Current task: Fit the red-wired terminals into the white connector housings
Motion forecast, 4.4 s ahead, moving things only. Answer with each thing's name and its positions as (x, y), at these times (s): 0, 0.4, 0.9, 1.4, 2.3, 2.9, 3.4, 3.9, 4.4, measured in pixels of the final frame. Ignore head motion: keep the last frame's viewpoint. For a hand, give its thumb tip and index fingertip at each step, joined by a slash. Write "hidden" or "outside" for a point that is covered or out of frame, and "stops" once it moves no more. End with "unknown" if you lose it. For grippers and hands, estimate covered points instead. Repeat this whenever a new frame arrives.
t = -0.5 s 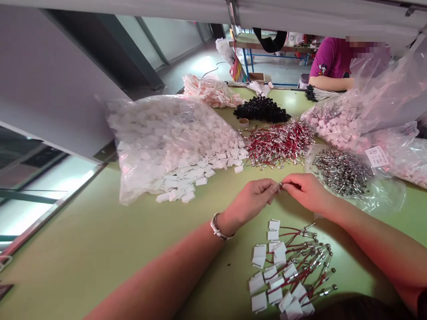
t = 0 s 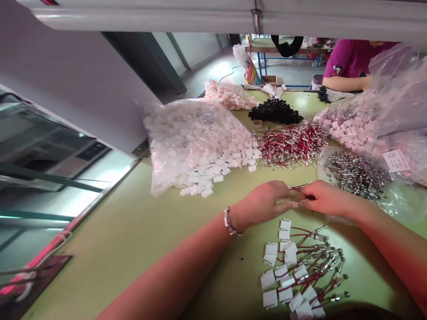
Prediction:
red wire with metal terminals: (297, 197) (288, 229) stops
red wire with metal terminals: hidden (296, 188) (296, 188) (293, 189) (288, 181) (291, 183) (291, 183) (292, 183) (287, 184)
left hand: (293, 199)/(293, 198) (254, 171)/(256, 171) (253, 174)/(258, 169) (286, 189)/(284, 194) (282, 179)/(282, 182) (288, 186)/(287, 196) (287, 186)/(285, 197) (286, 186)/(287, 187) (282, 183)/(285, 175)
right hand: (302, 206)/(304, 213) (326, 172)/(331, 179) (326, 167)/(326, 170) (316, 171)/(315, 175) (302, 180)/(300, 184) (298, 183)/(295, 186) (297, 185)/(294, 189) (303, 185)/(305, 191) (300, 188)/(295, 190)

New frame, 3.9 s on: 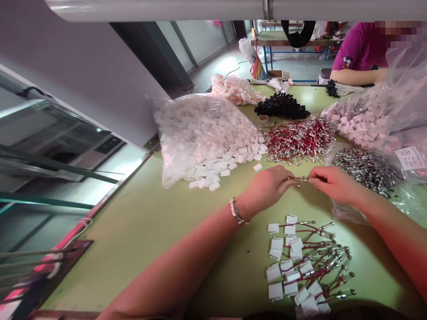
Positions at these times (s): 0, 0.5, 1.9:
left hand: (292, 182)/(293, 183) (288, 178)/(291, 170) (294, 186)/(292, 182)
right hand: (310, 181)/(311, 187) (306, 184)/(300, 186) (302, 191)/(306, 198)

